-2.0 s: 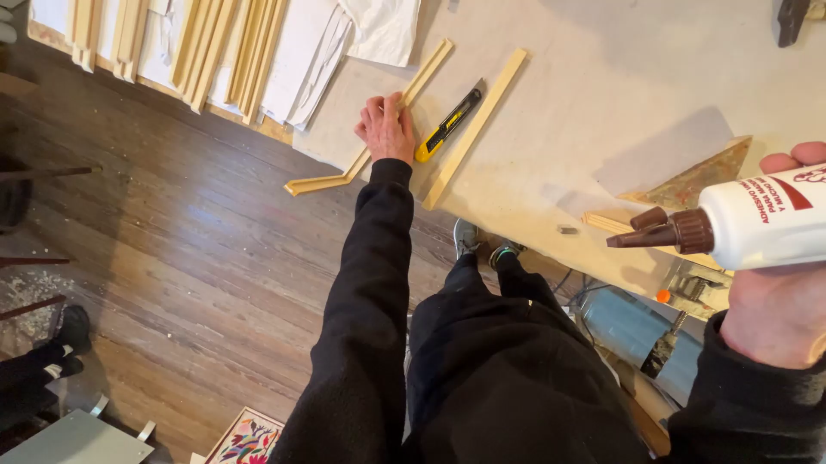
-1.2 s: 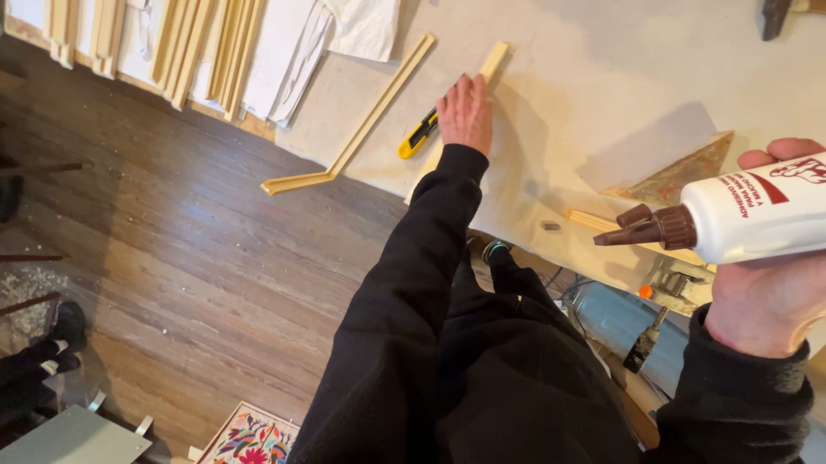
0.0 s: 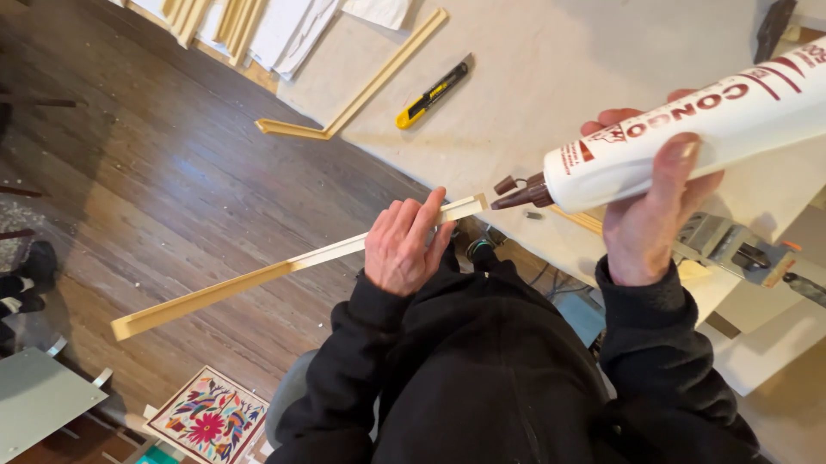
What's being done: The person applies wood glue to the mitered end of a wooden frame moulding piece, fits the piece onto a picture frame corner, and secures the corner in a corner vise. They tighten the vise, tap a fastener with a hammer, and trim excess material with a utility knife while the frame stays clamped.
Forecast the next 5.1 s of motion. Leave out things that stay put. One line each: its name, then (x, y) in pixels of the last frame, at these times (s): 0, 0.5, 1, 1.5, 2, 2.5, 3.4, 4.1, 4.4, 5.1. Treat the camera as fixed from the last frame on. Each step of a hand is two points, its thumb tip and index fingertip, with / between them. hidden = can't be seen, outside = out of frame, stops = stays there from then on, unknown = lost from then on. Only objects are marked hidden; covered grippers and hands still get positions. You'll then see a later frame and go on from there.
white glue bottle with brown nozzle: (690, 133) (700, 133) (709, 129) (486, 168) (450, 160) (457, 156) outside outside stops
L-shaped wooden frame moulding: (294, 264) (294, 251) (286, 249) (366, 249) (395, 238) (398, 236) (232, 250) (215, 215) (309, 208) (415, 216)
left hand: (449, 221)/(438, 186) (464, 224)/(453, 180) (470, 229)/(462, 183) (546, 194)/(555, 159) (543, 207)/(547, 177) (537, 203)/(554, 179) (457, 226)/(445, 197) (451, 213)/(438, 176) (479, 228)/(475, 178) (514, 234)/(516, 180)
right hand: (679, 145)/(674, 101) (698, 144)/(684, 111) (721, 147)/(733, 97) (556, 173)/(532, 111) (496, 181)/(493, 112) (500, 181)/(510, 104) outside (496, 71)/(485, 54) (575, 224)/(552, 199) (606, 245)/(583, 226)

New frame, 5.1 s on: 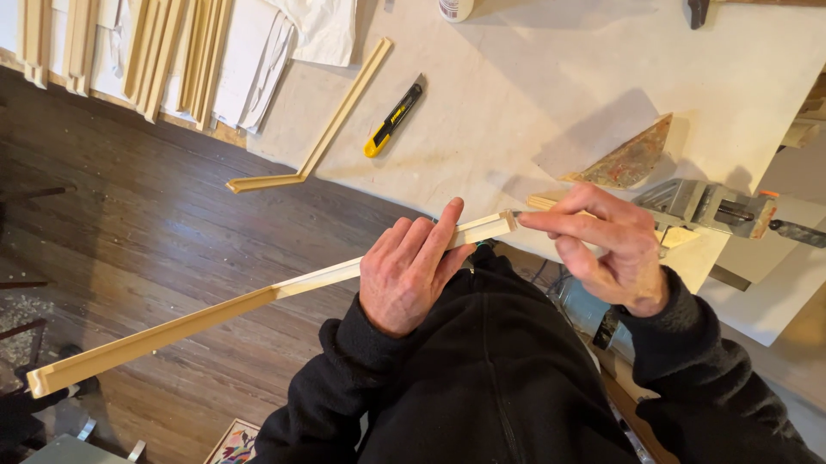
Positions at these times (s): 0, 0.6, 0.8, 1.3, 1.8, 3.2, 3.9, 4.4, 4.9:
L-shaped wooden frame moulding: (277, 291) (276, 292) (275, 294) (274, 297) (276, 296) (235, 337) (371, 302) (345, 269) (324, 274)
left hand: (469, 243)/(454, 194) (468, 245)/(453, 196) (468, 247)/(453, 197) (470, 248)/(455, 199) (470, 248)/(455, 198) (387, 259)/(364, 207) outside (508, 237)/(507, 185) (488, 251)/(507, 207)
right hand: (558, 235)/(529, 222) (540, 230)/(515, 212) (548, 226)/(521, 210) (548, 232)/(520, 214) (546, 233)/(520, 215) (568, 204)/(544, 176) (461, 187)/(478, 86) (467, 214)/(497, 126) (578, 240)/(563, 217)

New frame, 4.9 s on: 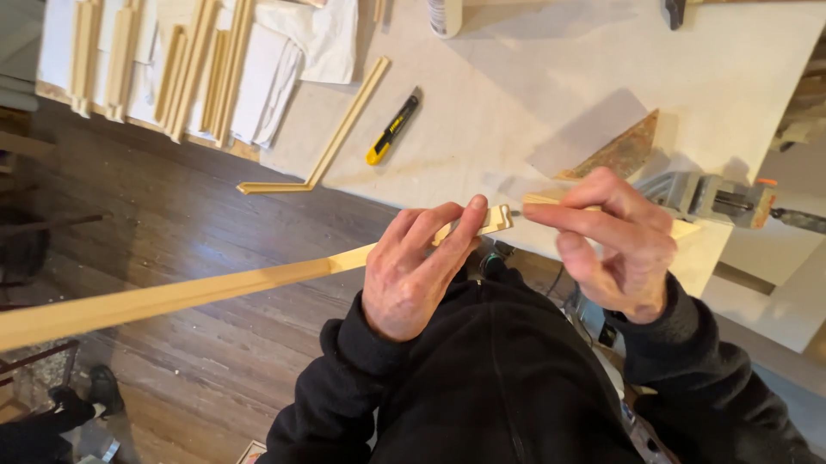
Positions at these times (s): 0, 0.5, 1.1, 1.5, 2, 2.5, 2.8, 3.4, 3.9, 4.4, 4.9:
L-shaped wooden frame moulding: (323, 267) (307, 255) (307, 253) (307, 253) (309, 255) (308, 259) (311, 259) (312, 262) (323, 257) (390, 207) (605, 121)
left hand: (473, 241)/(483, 195) (470, 239)/(478, 195) (473, 244)/(479, 196) (472, 247)/(479, 198) (472, 244)/(484, 197) (475, 244)/(484, 198) (475, 245)/(484, 200) (475, 249)/(485, 202) (478, 247)/(491, 201) (522, 265)/(559, 232) (547, 268)/(581, 255)
right hand: (554, 225)/(539, 205) (546, 234)/(522, 221) (541, 224)/(525, 205) (553, 238)/(531, 222) (576, 244)/(542, 228) (556, 246)/(529, 223) (560, 249)/(531, 224) (566, 255)/(537, 228) (585, 264)/(551, 211) (574, 192)/(552, 143) (600, 189)/(629, 126)

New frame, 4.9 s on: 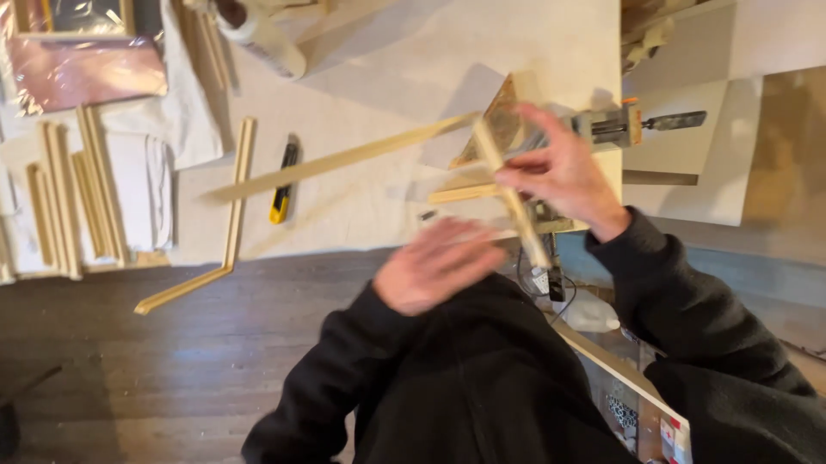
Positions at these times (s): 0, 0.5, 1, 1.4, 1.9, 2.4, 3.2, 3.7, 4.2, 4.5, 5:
L-shaped wooden frame moulding: (458, 122) (603, 56) (554, 57) (570, 75) stops
L-shaped wooden frame moulding: (230, 260) (230, 260) (223, 289) (230, 266) (139, 336) (89, 398) (106, 379) stops
left hand: (476, 266)/(497, 248) (261, 194)/(229, 177) (258, 196)/(239, 179) (257, 194)/(246, 169) (322, 271)/(317, 236) (321, 303)/(318, 272) (334, 314)/(330, 277) stops
right hand: (501, 175)/(511, 105) (618, 108)/(661, 62) (588, 110)/(628, 62) (601, 94)/(637, 52) (457, 222)/(433, 209) (452, 264)/(422, 247) (454, 269)/(426, 256) (448, 267)/(422, 253) (440, 270)/(415, 256) (446, 273)/(422, 255) (445, 281)/(421, 263)

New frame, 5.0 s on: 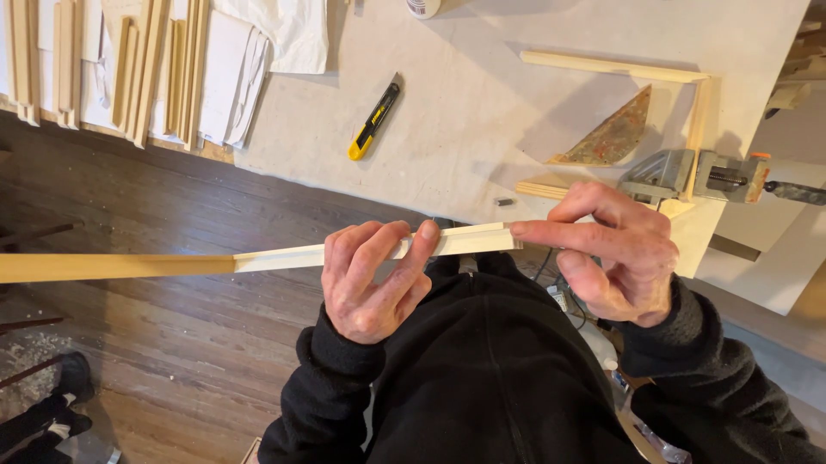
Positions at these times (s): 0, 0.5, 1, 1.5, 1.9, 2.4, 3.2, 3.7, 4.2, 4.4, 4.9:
L-shaped wooden frame moulding: (236, 263) (237, 261) (236, 265) (234, 266) (216, 283) (317, 315) (347, 274) (335, 265) (328, 267) stops
left hand: (410, 263)/(431, 226) (411, 264)/(432, 227) (412, 263)/(431, 226) (408, 261)/(430, 227) (390, 263)/(404, 228) outside (443, 239)/(472, 188) (434, 244)/(469, 203) stops
right hand: (557, 249)/(528, 226) (587, 247)/(553, 224) (565, 258)/(533, 234) (576, 264)/(545, 253) (597, 246)/(557, 224) (463, 195)/(468, 109) (458, 221)/(507, 131) (570, 214)/(552, 193) (575, 227)/(553, 210) (560, 228)/(537, 212) (564, 227)/(540, 212)

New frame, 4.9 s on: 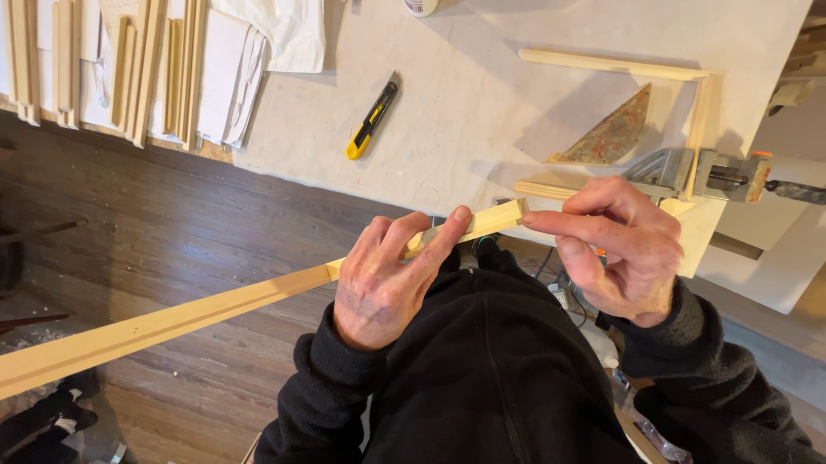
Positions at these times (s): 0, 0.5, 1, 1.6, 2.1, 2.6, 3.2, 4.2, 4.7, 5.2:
L-shaped wooden frame moulding: (325, 273) (326, 272) (324, 272) (325, 273) (324, 274) (325, 273) (326, 272) (329, 271) (317, 271) (433, 253)
left hand: (431, 252)/(465, 209) (433, 252)/(467, 209) (433, 251)/(467, 207) (433, 253)/(466, 210) (435, 257)/(466, 214) (436, 256)/(468, 213) (436, 256)/(468, 214) (428, 247)/(455, 212) (395, 247)/(410, 225) (503, 275)/(538, 276)
right hand: (565, 229)/(540, 214) (565, 234)/(537, 215) (559, 233)/(537, 217) (574, 225)/(558, 208) (586, 241)/(537, 203) (603, 252)/(543, 206) (582, 270)/(535, 220) (546, 266)/(513, 255) (470, 271)/(470, 239) (508, 278)/(509, 272)

